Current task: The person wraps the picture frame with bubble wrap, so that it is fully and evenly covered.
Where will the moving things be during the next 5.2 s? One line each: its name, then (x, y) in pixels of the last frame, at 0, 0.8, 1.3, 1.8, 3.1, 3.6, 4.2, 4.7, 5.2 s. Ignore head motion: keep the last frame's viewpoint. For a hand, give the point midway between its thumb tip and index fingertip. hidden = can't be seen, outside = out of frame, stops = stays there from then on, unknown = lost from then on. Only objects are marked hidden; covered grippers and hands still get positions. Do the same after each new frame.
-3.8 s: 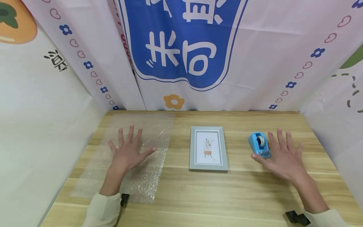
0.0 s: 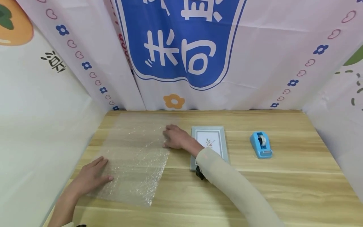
clear bubble wrap sheet: (130, 155) (134, 157) (134, 158) (134, 159) (136, 160) stops
left hand: (105, 168) (107, 164) (107, 163) (107, 163) (109, 165) (119, 154) (166, 144) (190, 150) (193, 147)
right hand: (158, 138) (163, 148) (164, 151) (164, 153) (167, 159) (173, 152) (206, 140) (218, 143) (219, 143)

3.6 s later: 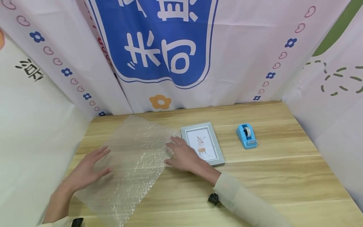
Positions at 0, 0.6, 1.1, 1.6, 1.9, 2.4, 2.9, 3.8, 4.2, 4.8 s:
pale blue picture frame: (202, 144) (202, 144) (201, 145) (202, 146) (202, 145) (204, 146) (206, 149) (203, 142) (195, 137) (176, 135)
left hand: (107, 159) (154, 144) (178, 148) (181, 145) (183, 145) (181, 146) (184, 150) (179, 141) (170, 137) (150, 134)
right hand: (161, 152) (194, 137) (206, 138) (206, 139) (206, 139) (211, 138) (213, 142) (214, 137) (209, 133) (192, 132)

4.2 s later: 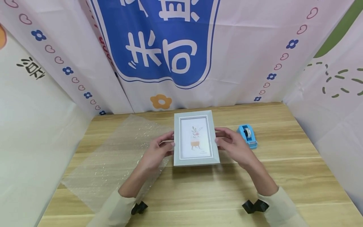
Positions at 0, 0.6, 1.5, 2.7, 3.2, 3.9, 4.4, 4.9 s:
pale blue picture frame: (195, 137) (177, 134) (150, 141) (121, 146) (132, 145) (135, 147) (134, 148) (137, 146)
left hand: (170, 137) (150, 134) (123, 138) (94, 144) (106, 145) (111, 149) (105, 149) (94, 153)
right hand: (210, 133) (192, 132) (165, 140) (132, 148) (141, 149) (143, 152) (141, 153) (152, 145)

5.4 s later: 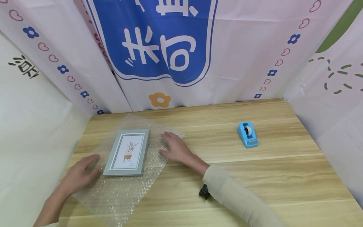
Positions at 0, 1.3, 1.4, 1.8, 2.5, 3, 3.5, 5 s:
clear bubble wrap sheet: (124, 161) (130, 161) (132, 160) (143, 159) (163, 158) (178, 157) stops
pale blue picture frame: (128, 152) (128, 152) (128, 152) (128, 152) (128, 152) (128, 152) (128, 152) (179, 147)
left hand: (95, 163) (104, 164) (106, 164) (116, 163) (137, 160) (149, 159) (152, 160) (161, 155)
right hand: (156, 142) (164, 148) (166, 148) (175, 147) (195, 146) (208, 145) (211, 145) (193, 142)

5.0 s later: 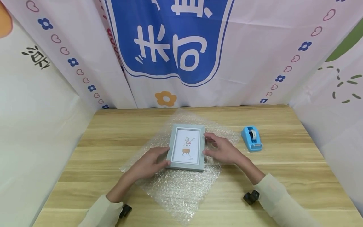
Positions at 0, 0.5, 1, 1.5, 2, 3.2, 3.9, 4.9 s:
right hand: (198, 142) (197, 144) (201, 150) (204, 172) (203, 185) (196, 177) (198, 160) (198, 155)

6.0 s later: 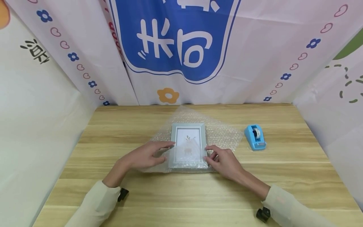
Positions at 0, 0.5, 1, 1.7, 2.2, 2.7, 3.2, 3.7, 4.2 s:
left hand: (166, 150) (167, 148) (168, 152) (168, 151) (169, 151) (177, 152) (175, 155) (173, 156) (173, 157)
right hand: (199, 154) (200, 153) (201, 152) (184, 163) stops

